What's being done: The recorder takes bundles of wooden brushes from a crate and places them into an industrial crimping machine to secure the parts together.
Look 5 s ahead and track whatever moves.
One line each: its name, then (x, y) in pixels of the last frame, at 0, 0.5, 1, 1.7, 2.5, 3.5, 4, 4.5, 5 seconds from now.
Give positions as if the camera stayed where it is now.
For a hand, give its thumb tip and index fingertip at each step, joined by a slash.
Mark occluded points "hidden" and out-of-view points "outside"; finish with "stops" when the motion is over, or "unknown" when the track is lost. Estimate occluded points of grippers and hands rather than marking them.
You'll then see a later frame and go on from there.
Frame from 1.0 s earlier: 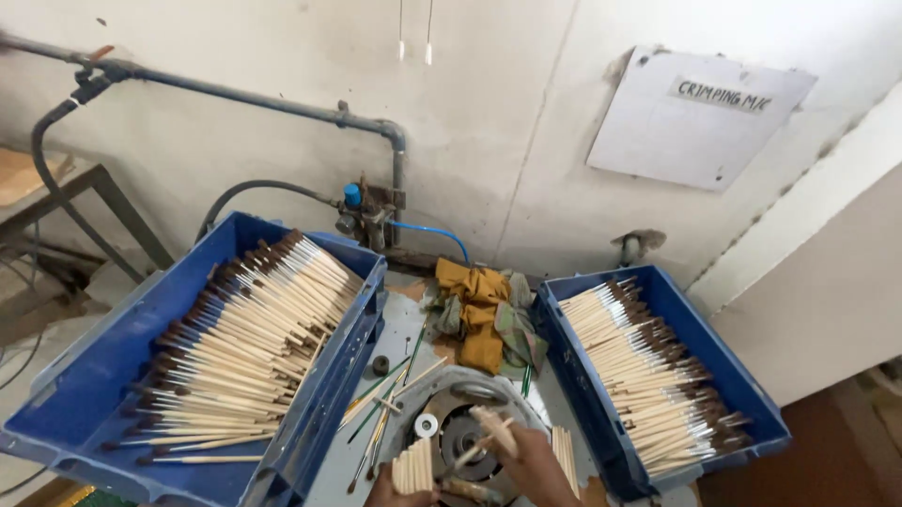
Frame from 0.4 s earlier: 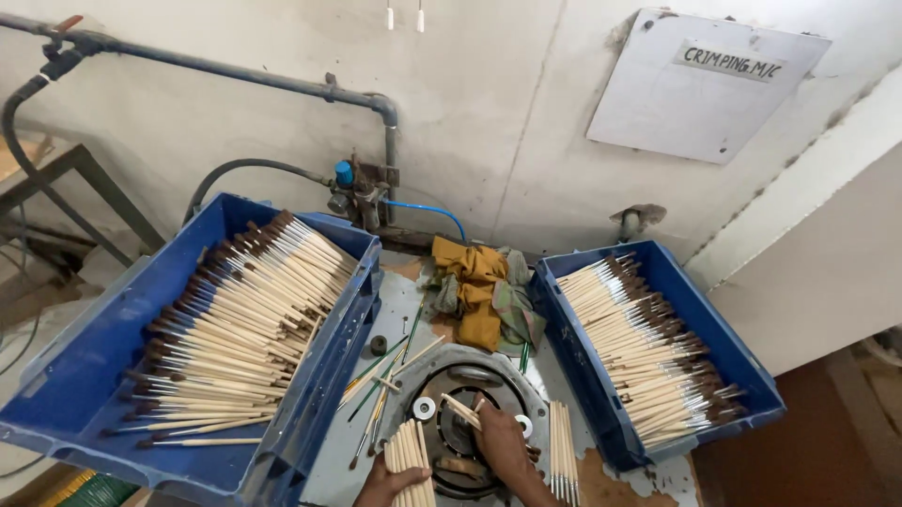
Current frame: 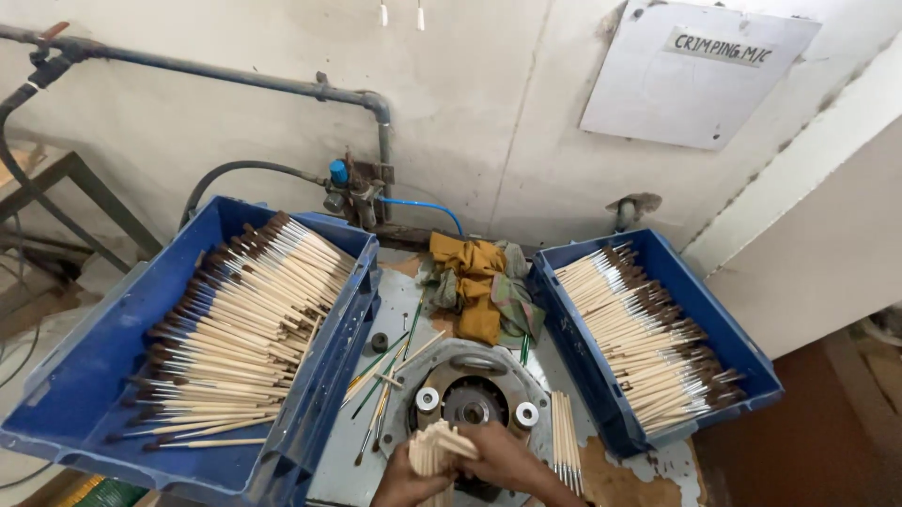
bundle of wooden brushes: (428, 453) (404, 457) (409, 455) (403, 452) (410, 455) (421, 445) (405, 448) stops
small bunch of wooden brushes: (457, 444) (469, 407) (472, 395) (464, 406) (494, 404) (452, 433) (468, 409) (475, 400) (469, 408)
left hand: (447, 475)/(439, 437) (409, 434)/(393, 427) (422, 461)/(408, 434) (415, 445)/(398, 429) (431, 465)/(422, 435) (443, 467)/(437, 423) (418, 450)/(417, 440) (428, 462)/(420, 439) (428, 460)/(420, 438)
right hand: (461, 440)/(466, 424) (485, 416)/(477, 389) (475, 411)/(473, 394) (481, 421)/(474, 393) (472, 431)/(479, 415) (465, 438)/(469, 410) (483, 421)/(477, 392) (475, 413)/(477, 395) (485, 412)/(488, 389)

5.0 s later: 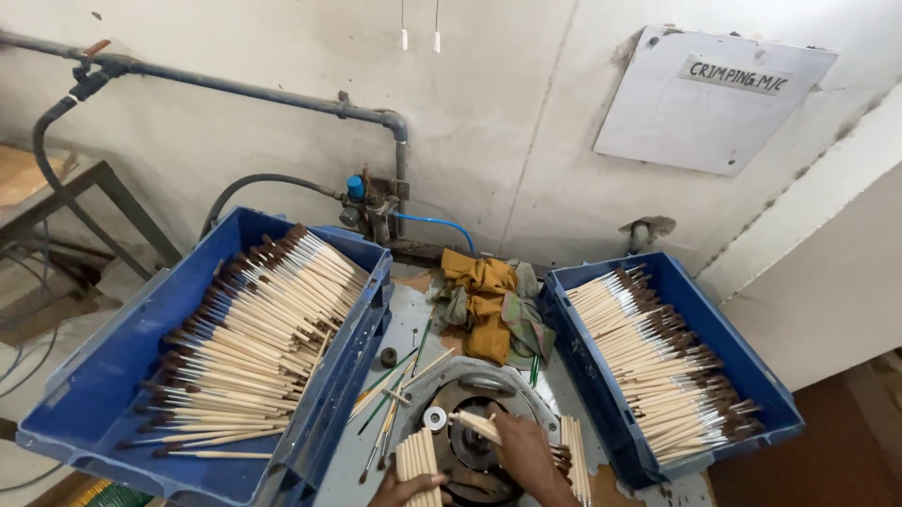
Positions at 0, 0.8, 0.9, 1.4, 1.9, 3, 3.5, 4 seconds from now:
small bunch of wooden brushes: (481, 427) (477, 440) (460, 460) (484, 424) (488, 413) (481, 422) (502, 413) (478, 427)
left hand: (438, 477)/(429, 455) (444, 483)/(441, 451) (450, 485)/(450, 449) (431, 464)/(432, 458) (437, 479)/(432, 450) (436, 479)/(429, 456) (438, 470)/(429, 454) (431, 469)/(427, 462)
right hand: (497, 431)/(500, 408) (475, 441)/(485, 416) (459, 465)/(470, 449) (494, 439)/(490, 407) (489, 428)/(492, 414) (494, 434)/(495, 410) (497, 446)/(493, 417) (490, 439)/(493, 407)

